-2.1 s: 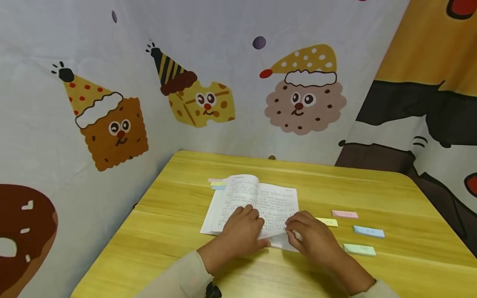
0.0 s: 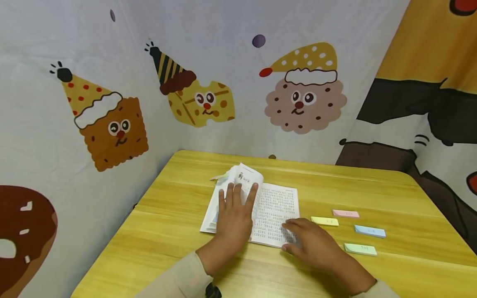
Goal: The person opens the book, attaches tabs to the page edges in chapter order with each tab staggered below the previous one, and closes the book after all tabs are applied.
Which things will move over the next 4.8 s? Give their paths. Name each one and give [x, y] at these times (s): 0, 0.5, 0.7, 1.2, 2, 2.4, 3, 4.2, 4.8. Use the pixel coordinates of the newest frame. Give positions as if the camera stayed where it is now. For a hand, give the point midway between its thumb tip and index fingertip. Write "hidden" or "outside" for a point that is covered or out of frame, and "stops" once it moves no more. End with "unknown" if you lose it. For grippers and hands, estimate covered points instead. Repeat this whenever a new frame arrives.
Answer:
green sticky tab: [360, 248] [360, 248] [360, 248] [360, 248] [347, 246] [346, 246] [311, 206] [301, 201] [301, 202]
left hand: [254, 202] [257, 230] stops
right hand: [284, 238] [287, 241] [294, 241] [348, 245] [355, 250] [355, 247] [313, 206] [299, 203] [298, 203]

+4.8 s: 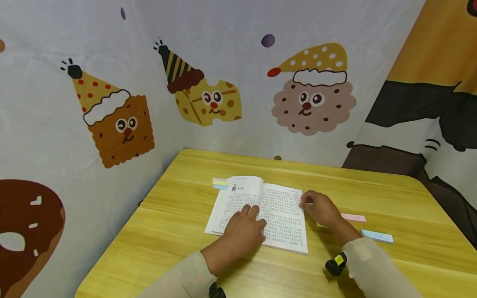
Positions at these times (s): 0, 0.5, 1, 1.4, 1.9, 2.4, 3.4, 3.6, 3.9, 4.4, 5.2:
green sticky tab: [307, 204] [272, 199] [224, 191] stops
left hand: [265, 233] [265, 234] [266, 237] [265, 226] [260, 216] [267, 235] [267, 226] [261, 206] [269, 229] [264, 212] [270, 228]
right hand: [303, 205] [303, 223] [316, 246] [299, 247] [297, 248] [298, 236] [300, 230] [301, 233] [299, 233] [296, 245] [299, 233]

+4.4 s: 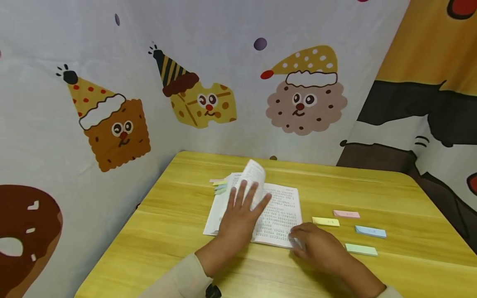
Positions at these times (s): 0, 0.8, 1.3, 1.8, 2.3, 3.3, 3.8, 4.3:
left hand: [260, 211] [267, 227] [260, 224] [264, 214] [267, 233] [270, 232] [264, 225] [267, 216]
right hand: [293, 243] [294, 231] [295, 236] [295, 225] [295, 229] [295, 234] [293, 245] [292, 230]

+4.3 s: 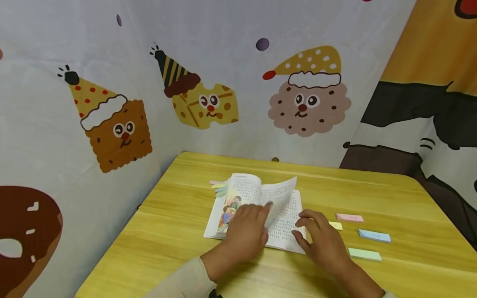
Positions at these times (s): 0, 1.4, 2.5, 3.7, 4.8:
pink sticky tab: [350, 217] [350, 217] [350, 217] [350, 217] [339, 215]
left hand: [268, 219] [259, 233] [263, 235] stops
right hand: [294, 234] [294, 246] [293, 246] [343, 217] [346, 215]

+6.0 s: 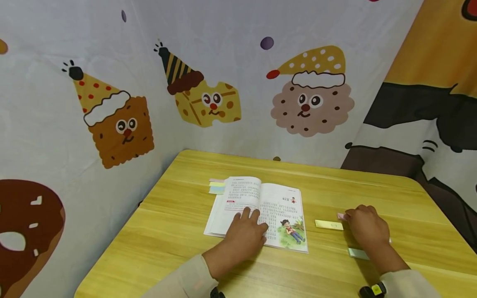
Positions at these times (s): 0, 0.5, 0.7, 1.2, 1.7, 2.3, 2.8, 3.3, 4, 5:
pink sticky tab: [342, 216] [342, 216] [341, 216] [324, 206] [306, 207] [306, 207] [306, 208] [305, 209] [219, 195] [219, 195]
right hand: [349, 218] [345, 217] [346, 218] [328, 206] [304, 208] [303, 208] [303, 209] [302, 210] [303, 243] [300, 246]

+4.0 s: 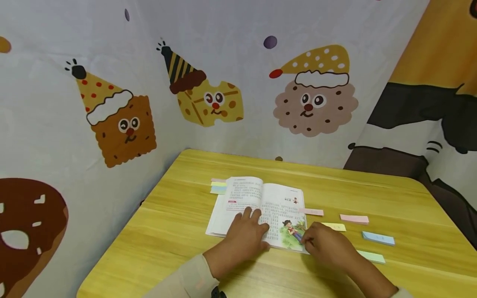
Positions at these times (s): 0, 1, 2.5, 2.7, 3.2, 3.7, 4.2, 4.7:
left hand: [270, 239] [265, 227] [278, 225] [273, 211] [273, 243] [268, 208] [270, 209] [277, 236]
right hand: [305, 244] [302, 246] [300, 234] [298, 234] [301, 246] [302, 231] [297, 239] [300, 243]

